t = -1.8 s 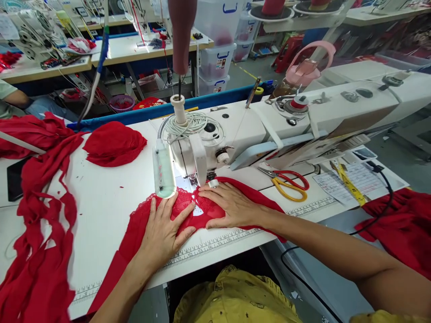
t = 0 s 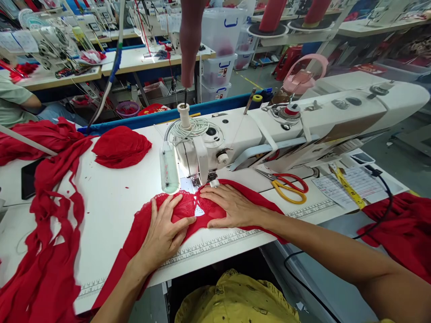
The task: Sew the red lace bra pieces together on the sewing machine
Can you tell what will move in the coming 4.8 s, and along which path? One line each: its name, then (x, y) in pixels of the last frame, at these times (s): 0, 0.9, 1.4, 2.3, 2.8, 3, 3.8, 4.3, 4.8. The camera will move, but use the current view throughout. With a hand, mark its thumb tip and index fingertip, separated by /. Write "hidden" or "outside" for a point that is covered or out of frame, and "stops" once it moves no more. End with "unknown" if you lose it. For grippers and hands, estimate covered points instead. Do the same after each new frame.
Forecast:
left hand: (181, 224)/(196, 219) (193, 222)/(204, 211) (191, 221)/(197, 214) (187, 222)/(193, 215) (193, 211)/(195, 210) (194, 217)/(192, 210) (191, 215)/(185, 193) stops
right hand: (207, 227)/(199, 196) (204, 204)/(204, 207) (201, 210)/(203, 204) (197, 209)/(195, 209) (201, 206)/(195, 204) (204, 211)/(199, 198) (206, 220)/(203, 193) stops

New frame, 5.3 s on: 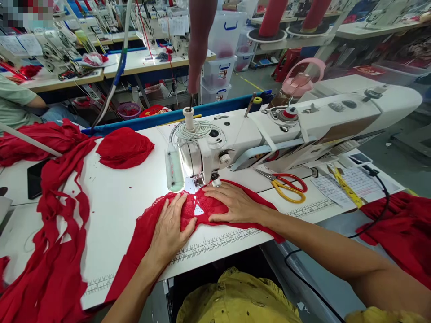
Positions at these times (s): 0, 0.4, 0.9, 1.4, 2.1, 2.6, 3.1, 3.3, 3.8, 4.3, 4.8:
right hand: (208, 219)/(203, 195) (208, 220)/(203, 196) (208, 219)/(202, 196) (209, 219)/(202, 195) (209, 218)/(204, 194) (206, 209)/(202, 195) (199, 195)/(201, 199) (198, 194)/(200, 197) (202, 216)/(201, 206) (205, 222)/(203, 202) (206, 226)/(203, 198)

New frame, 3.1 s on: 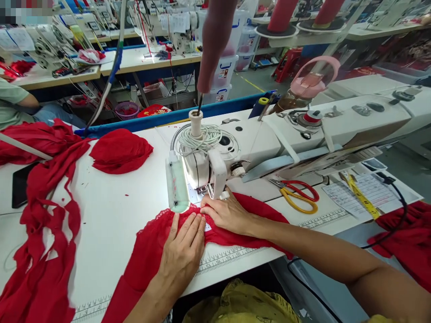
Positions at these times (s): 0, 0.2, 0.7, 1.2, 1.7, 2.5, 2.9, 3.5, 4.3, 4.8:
left hand: (200, 234)/(210, 218) (199, 236)/(210, 219) (198, 231)/(206, 224) (195, 235)/(200, 221) (196, 237)/(196, 215) (198, 238)/(193, 212) stops
right hand: (202, 205)/(204, 209) (200, 203)/(203, 207) (206, 231)/(205, 218) (209, 237)/(207, 214) (211, 241)/(207, 208) (212, 241)/(207, 208) (213, 242)/(206, 210) (212, 242)/(206, 210) (213, 242)/(206, 211) (224, 201)/(222, 194)

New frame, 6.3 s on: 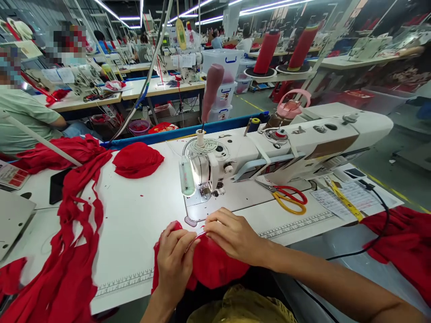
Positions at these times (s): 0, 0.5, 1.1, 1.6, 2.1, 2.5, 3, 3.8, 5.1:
red lace bra piece: (204, 257) (115, 250) (145, 264) (110, 261) (152, 247) (153, 237) (157, 219) (158, 216) (160, 214)
right hand: (212, 232)/(208, 236) (133, 212)/(133, 213) (175, 231)/(177, 235) (133, 208)/(131, 213) (197, 216)/(198, 221) (211, 211)/(201, 213) (218, 209)/(204, 208) (215, 209)/(208, 213) (218, 205)/(210, 206)

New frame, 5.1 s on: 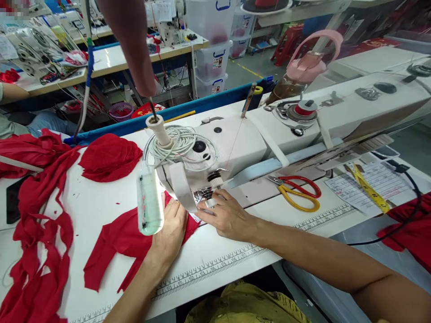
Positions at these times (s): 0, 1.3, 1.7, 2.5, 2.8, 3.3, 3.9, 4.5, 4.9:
red lace bra piece: (131, 237) (130, 233) (129, 226) (126, 220) (124, 215) (123, 241) (149, 303) (198, 252) (196, 241)
left hand: (184, 207)/(191, 198) (183, 214)/(194, 206) (187, 216)/(195, 207) (184, 212)/(191, 204) (182, 208)/(187, 205) (181, 233)/(180, 215) outside (175, 239)/(182, 230) (185, 239)/(179, 218)
right hand: (209, 210)/(199, 212) (213, 212)/(200, 212) (216, 212)/(200, 210) (217, 210)/(200, 207) (216, 209)/(204, 210) (214, 207)/(197, 208) (190, 267)/(187, 260) (214, 233)/(198, 234) (211, 232)/(201, 213)

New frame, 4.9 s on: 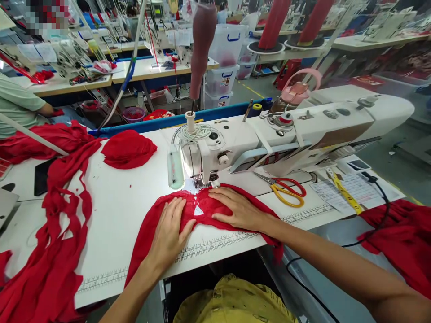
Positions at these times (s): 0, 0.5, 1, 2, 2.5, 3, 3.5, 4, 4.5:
left hand: (191, 216)/(188, 199) (195, 215)/(190, 195) (195, 216)/(193, 200) (190, 218)/(195, 207) (189, 217)/(194, 203) (189, 217)/(191, 202) (193, 216)/(193, 200) (192, 216)/(192, 202) (193, 218)/(187, 198)
right hand: (213, 212)/(206, 196) (202, 220)/(197, 194) (202, 220)/(197, 193) (205, 216)/(196, 200) (203, 215)/(198, 197) (203, 216)/(199, 198) (202, 215)/(196, 196) (201, 216)/(197, 194) (204, 223)/(196, 196)

